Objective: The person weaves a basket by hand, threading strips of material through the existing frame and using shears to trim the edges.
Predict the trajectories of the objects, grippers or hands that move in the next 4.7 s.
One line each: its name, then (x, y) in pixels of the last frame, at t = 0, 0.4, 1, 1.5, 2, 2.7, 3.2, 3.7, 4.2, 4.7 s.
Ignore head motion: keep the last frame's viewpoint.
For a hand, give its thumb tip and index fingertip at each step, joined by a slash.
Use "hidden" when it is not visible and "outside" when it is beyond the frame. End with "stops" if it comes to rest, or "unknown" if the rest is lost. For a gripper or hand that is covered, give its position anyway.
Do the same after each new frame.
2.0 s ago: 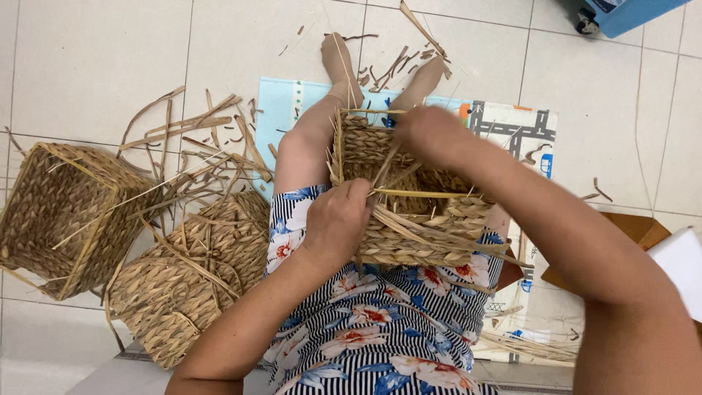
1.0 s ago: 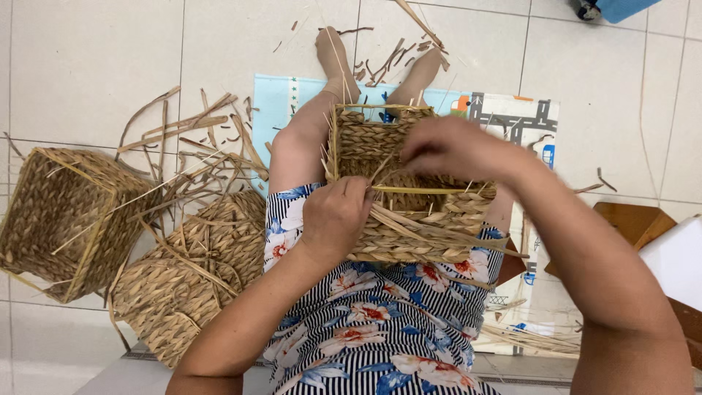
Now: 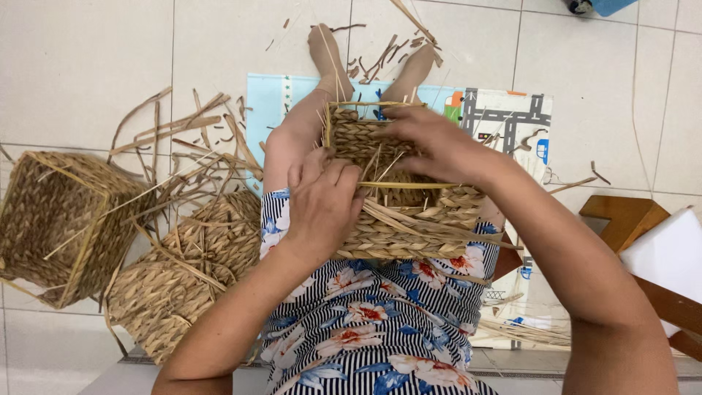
dried weaving strips: (400, 222) (410, 225) (411, 222) (406, 222) (394, 219) (411, 221) (397, 211) (404, 216) (429, 222) (390, 208)
left hand: (358, 191)/(356, 174) (374, 189)/(376, 183) (369, 187)/(373, 175) (372, 186)/(375, 179) (394, 182)/(387, 182) (398, 174)/(397, 169) (401, 173)/(400, 168) (395, 174)/(402, 171) (401, 181)/(401, 175) (377, 192)/(395, 177)
right hand: (396, 162)/(387, 134) (412, 182)/(410, 180) (411, 163)/(408, 155) (395, 158)/(388, 149) (411, 204)/(418, 187) (485, 258)/(493, 233) (420, 231)/(436, 193) (414, 192)/(419, 192) (378, 214)/(375, 219) (388, 229)/(402, 203)

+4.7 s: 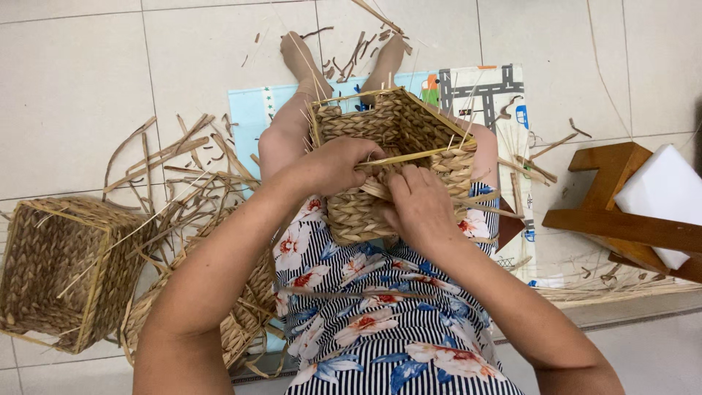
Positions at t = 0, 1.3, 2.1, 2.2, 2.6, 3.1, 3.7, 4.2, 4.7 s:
unfinished woven basket: (392, 168) (393, 162) (391, 166) (389, 165) (393, 159) (395, 158) (395, 157) (387, 156) (385, 153)
dried weaving strips: (378, 190) (425, 165) (432, 170) (429, 170) (417, 160) (315, 134) (312, 201) (337, 209) (344, 188)
left hand: (365, 178)/(380, 161) (378, 177)/(377, 162) (367, 128)/(364, 126) (382, 161)/(382, 153) (377, 157)/(386, 144) (283, 71)/(237, 6) (354, 154)/(343, 162) (375, 136)/(350, 172) (334, 127)/(328, 118)
right hand: (380, 211)/(389, 183) (392, 200)/(391, 180) (374, 186)/(376, 187) (376, 190)/(377, 190) (371, 211)/(367, 204) (369, 218)/(363, 208) (378, 177)/(377, 174) (347, 181)/(351, 174) (360, 161)/(362, 153)

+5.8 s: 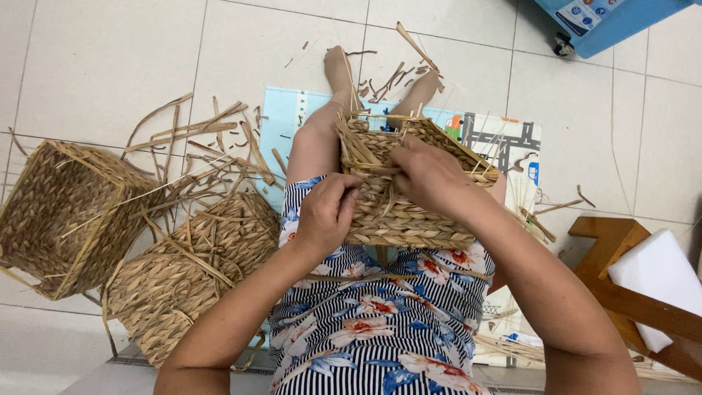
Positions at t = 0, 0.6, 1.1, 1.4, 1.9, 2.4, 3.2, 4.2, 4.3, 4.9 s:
dried weaving strips: (371, 170) (389, 178) (391, 227) (378, 226) (329, 174) (327, 176) (326, 172) (326, 177) (331, 211) (370, 229)
left hand: (356, 192)/(357, 185) (369, 200)/(371, 191) (372, 197)/(374, 186) (378, 197)/(367, 176) (367, 179)/(371, 171) (358, 177)/(364, 171) (359, 178)/(365, 173) (363, 179)/(368, 172) (365, 199)/(369, 190) (388, 190)/(385, 180)
right hand: (402, 184)/(401, 175) (406, 205)/(413, 197) (394, 277)/(373, 224) (338, 353)/(307, 315) (382, 285)/(374, 281) (405, 192)/(403, 180) (398, 189)/(394, 180) (395, 193)/(391, 182) (401, 185)/(397, 177) (405, 189)/(398, 178)

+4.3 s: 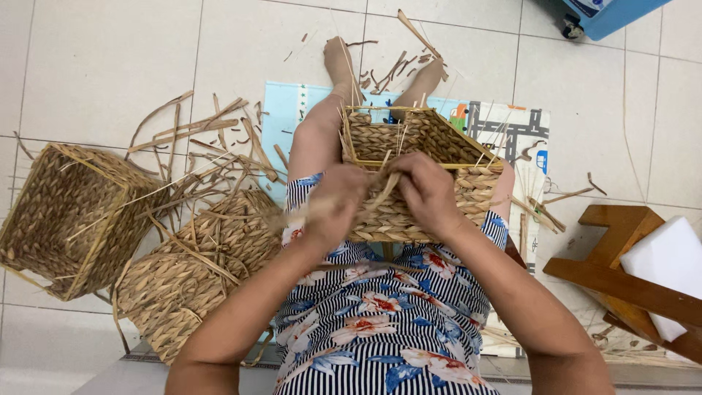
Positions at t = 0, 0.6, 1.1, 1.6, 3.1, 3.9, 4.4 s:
dried weaving strips: (324, 205) (363, 223) (356, 215) (354, 216) (318, 140) (323, 150) (318, 157)
left hand: (358, 192)/(362, 182) (380, 182)/(378, 173) (266, 149)/(193, 121) (354, 179)/(353, 170) (349, 181)/(345, 166) (357, 178)/(356, 167) (349, 186)/(347, 177)
right hand: (394, 176)/(390, 168) (398, 180)/(391, 170) (376, 172)/(384, 162) (379, 181)/(371, 172) (370, 173)/(375, 166) (373, 184)/(377, 169) (367, 177)/(370, 175)

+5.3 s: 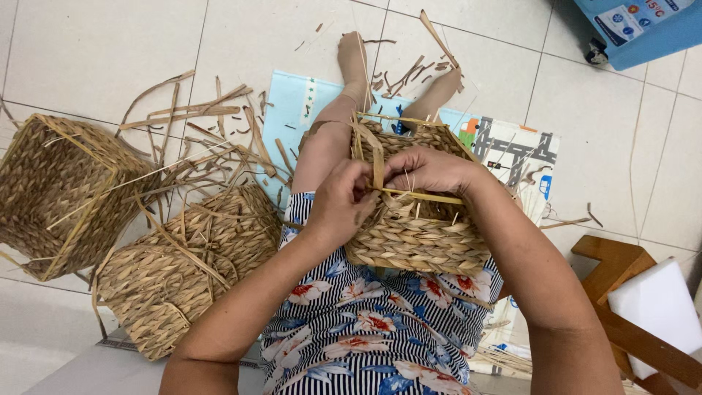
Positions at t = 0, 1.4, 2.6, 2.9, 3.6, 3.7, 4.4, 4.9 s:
dried weaving strips: (375, 154) (417, 222) (399, 210) (393, 207) (360, 185) (334, 172) (261, 159) (298, 144)
left hand: (377, 196)/(367, 179) (352, 177)/(353, 167) (348, 182)/(348, 174) (336, 177)/(332, 176) (321, 172)/(321, 167) (300, 160)/(298, 155) (174, 149)/(177, 146) (349, 176)/(361, 169)
right hand: (391, 189)/(379, 187) (362, 177)/(373, 186) (372, 160)/(380, 160) (372, 160)/(380, 156) (372, 159)/(380, 155) (372, 159)/(381, 155) (376, 141)/(381, 135) (392, 192)/(391, 180)

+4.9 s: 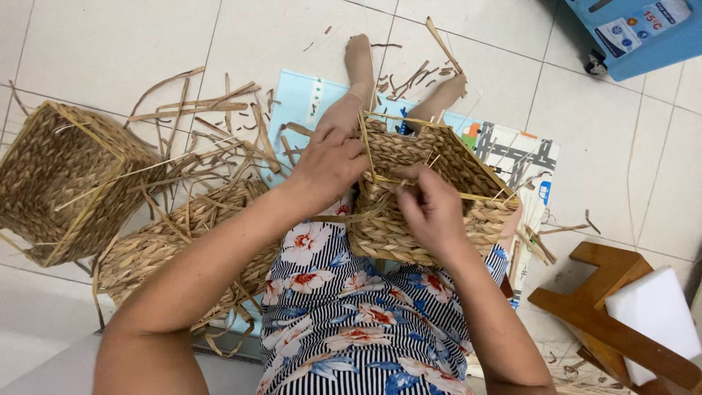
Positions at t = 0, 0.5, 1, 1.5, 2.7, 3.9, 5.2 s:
unfinished woven basket: (428, 192) (422, 190) (428, 187) (429, 191) (426, 206) (405, 167) (397, 167)
dried weaving strips: (307, 137) (339, 178) (333, 161) (363, 174) (439, 245) (485, 220) (451, 226)
left hand: (356, 171)/(368, 164) (335, 177)/(329, 179) (369, 207)/(363, 200) (361, 177)/(361, 174) (312, 135)/(312, 129) (492, 206)/(493, 199) (424, 200)/(436, 194)
right hand: (398, 187)/(398, 175) (389, 188)/(383, 172) (393, 180)/(381, 168) (386, 181)/(378, 170) (538, 252)/(553, 251) (509, 209)/(515, 203) (501, 188)/(499, 185)

